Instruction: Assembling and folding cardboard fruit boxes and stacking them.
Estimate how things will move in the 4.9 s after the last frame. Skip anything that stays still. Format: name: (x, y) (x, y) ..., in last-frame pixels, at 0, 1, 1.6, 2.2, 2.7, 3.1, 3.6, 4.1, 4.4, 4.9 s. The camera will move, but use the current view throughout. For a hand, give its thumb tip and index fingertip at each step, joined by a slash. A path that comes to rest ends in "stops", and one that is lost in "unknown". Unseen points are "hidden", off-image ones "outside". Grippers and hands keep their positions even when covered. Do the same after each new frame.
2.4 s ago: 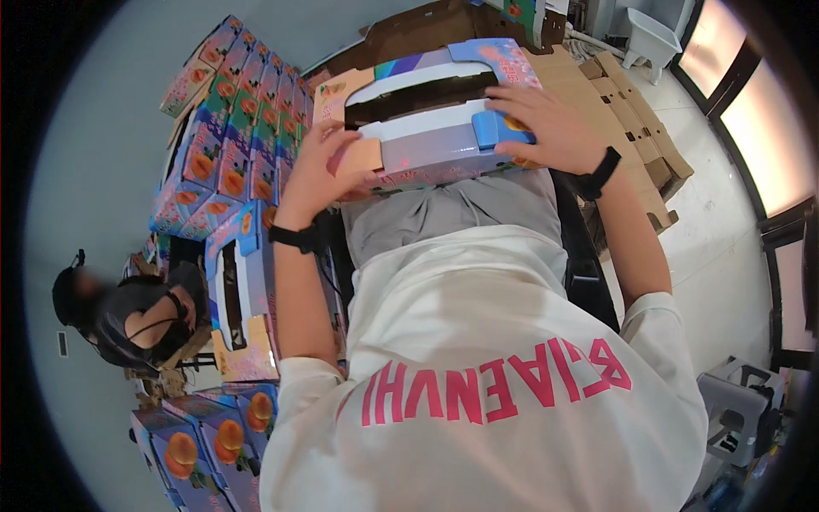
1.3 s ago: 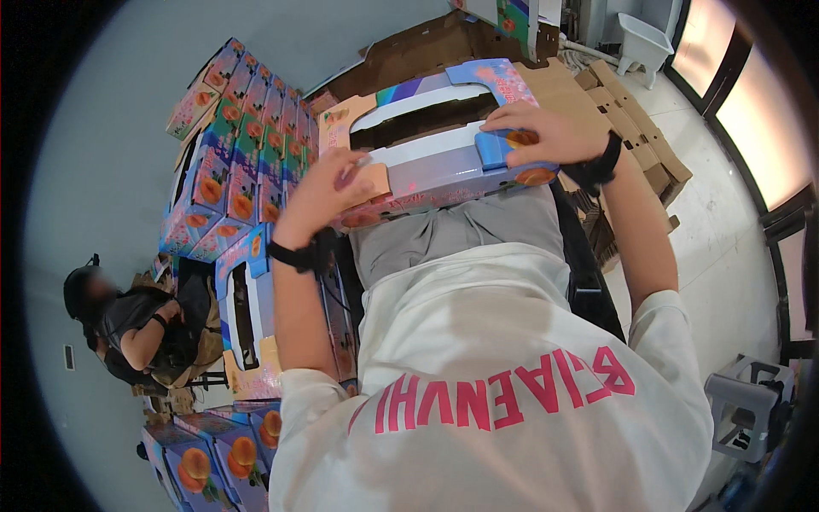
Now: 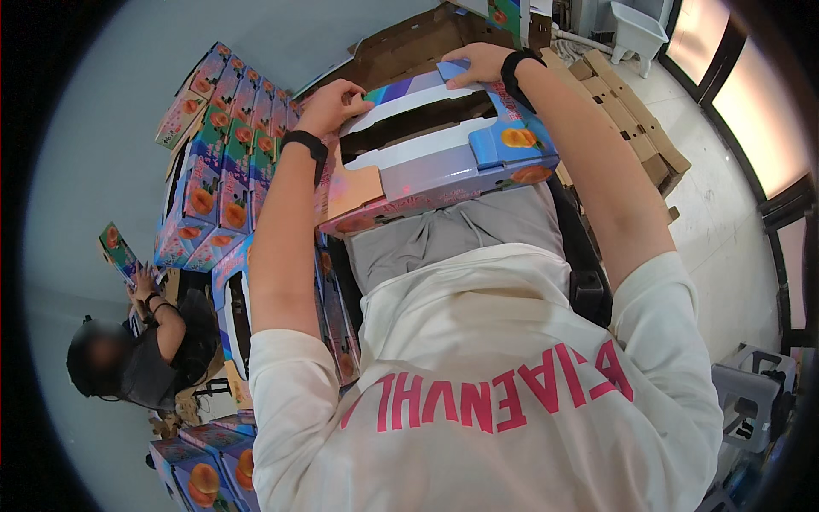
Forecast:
peach-printed cardboard fruit box: (433, 141) (430, 136) (429, 134) (423, 134) (422, 133) (419, 134) (415, 143) (416, 149) (428, 149) (421, 141)
left hand: (371, 107)/(359, 93) (368, 90)/(366, 93) (363, 92)/(361, 95) (361, 95)/(359, 98) (361, 98)/(358, 94) (360, 92)/(357, 95) (355, 115)/(341, 92) (351, 119)/(336, 103) (354, 131)/(343, 98) (379, 209)/(381, 175)
right hand: (447, 91)/(442, 61) (445, 93)/(443, 62) (449, 89)/(444, 58) (442, 74)/(446, 68) (437, 67)/(443, 65) (436, 68)/(443, 65) (364, 101)/(362, 92) (357, 91)/(352, 84) (428, 91)/(427, 80) (495, 176)/(466, 134)

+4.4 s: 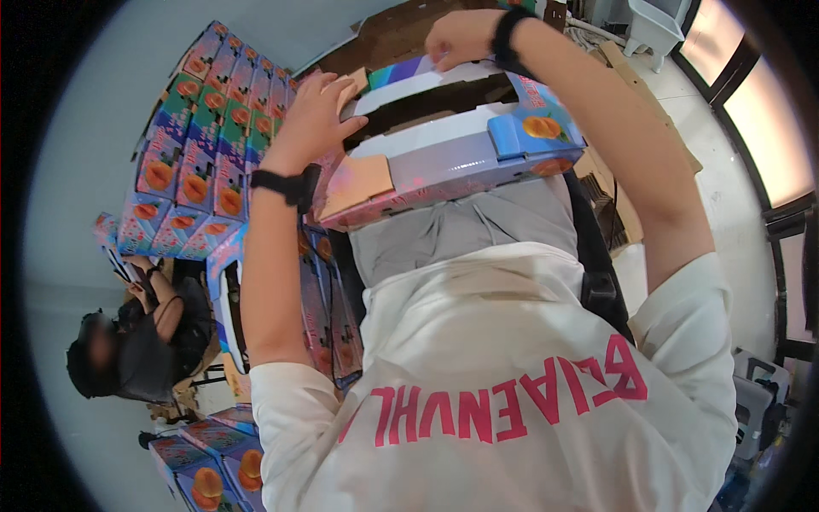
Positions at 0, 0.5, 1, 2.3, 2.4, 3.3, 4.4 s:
peach-printed cardboard fruit box: (439, 134) (434, 127) (435, 127) (441, 132) (441, 132) (447, 129) (471, 109)
left hand: (360, 113)/(348, 77) (385, 199)/(389, 163) (389, 207)/(381, 178) (351, 197)/(371, 149) (352, 198)/(372, 150) (292, 185)/(297, 177) (293, 153)/(300, 155)
right hand: (441, 73)/(440, 61) (511, 169)/(483, 123) (516, 157)/(489, 106) (449, 60)/(448, 38) (449, 64)/(451, 51) (618, 93)/(616, 95) (637, 126)/(642, 128)

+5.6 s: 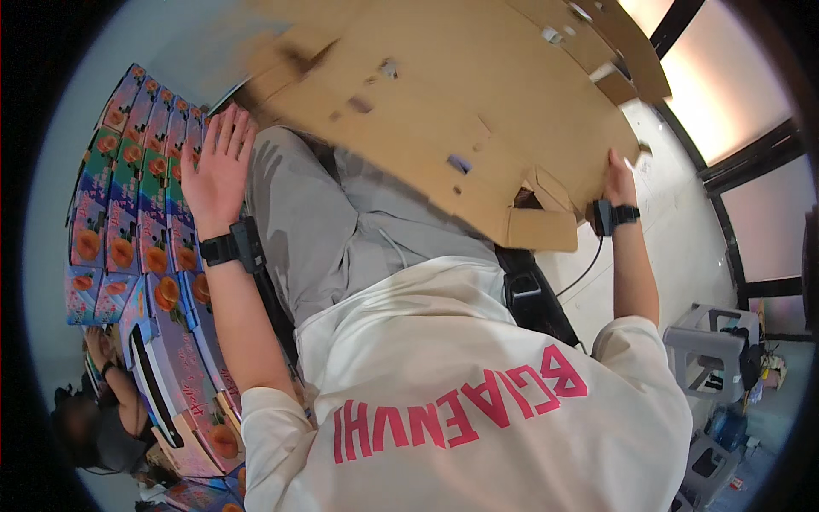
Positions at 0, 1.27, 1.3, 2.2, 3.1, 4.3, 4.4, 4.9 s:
peach-printed cardboard fruit box: (467, 96) (525, 146) (531, 147) (515, 137) (505, 115) (495, 107) (495, 102) (490, 101)
left hand: (192, 143)/(219, 119) (227, 148)/(231, 147) (228, 150)/(232, 149) (234, 154)/(238, 154) (225, 153)/(228, 154) (230, 154)/(235, 157) (232, 154)/(235, 157) (226, 159)/(230, 160)
right hand: (612, 148)/(600, 141) (609, 222)/(599, 221) (610, 228)/(599, 226) (579, 207)/(581, 221) (530, 201)/(517, 190) (449, 162)/(432, 146) (443, 157)/(435, 145) (424, 102)/(432, 91)

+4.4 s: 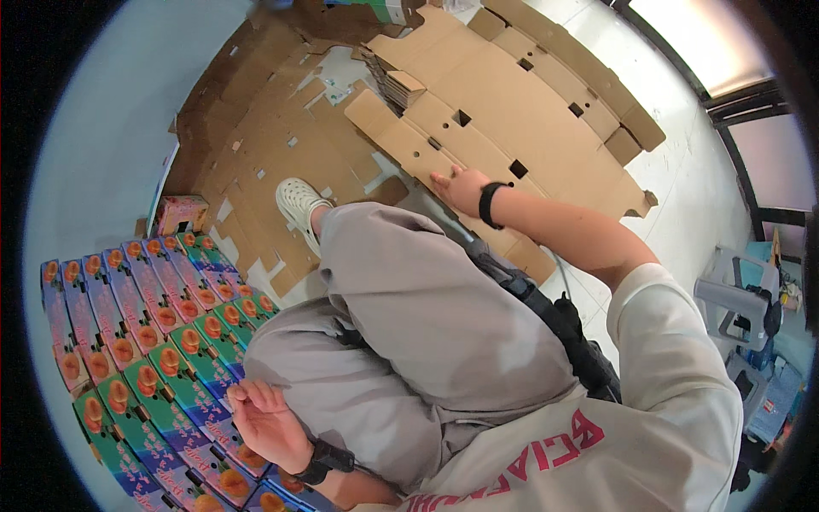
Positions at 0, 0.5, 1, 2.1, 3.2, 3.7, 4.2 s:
peach-printed cardboard fruit box: (509, 115) (503, 116) (513, 113) (513, 113) (547, 123) (589, 143) (378, 378)
left hand: (236, 401)/(241, 399) (234, 405)/(238, 403) (232, 406)/(237, 403) (219, 416)/(241, 428) (225, 410)/(230, 412) (227, 408)/(232, 410) (263, 458)/(264, 452)
right hand: (456, 200)/(438, 181) (401, 123)/(404, 100) (436, 81)/(442, 73) (526, 129)/(536, 95) (558, 243)/(579, 185) (559, 237)/(575, 198) (575, 217)/(576, 204)

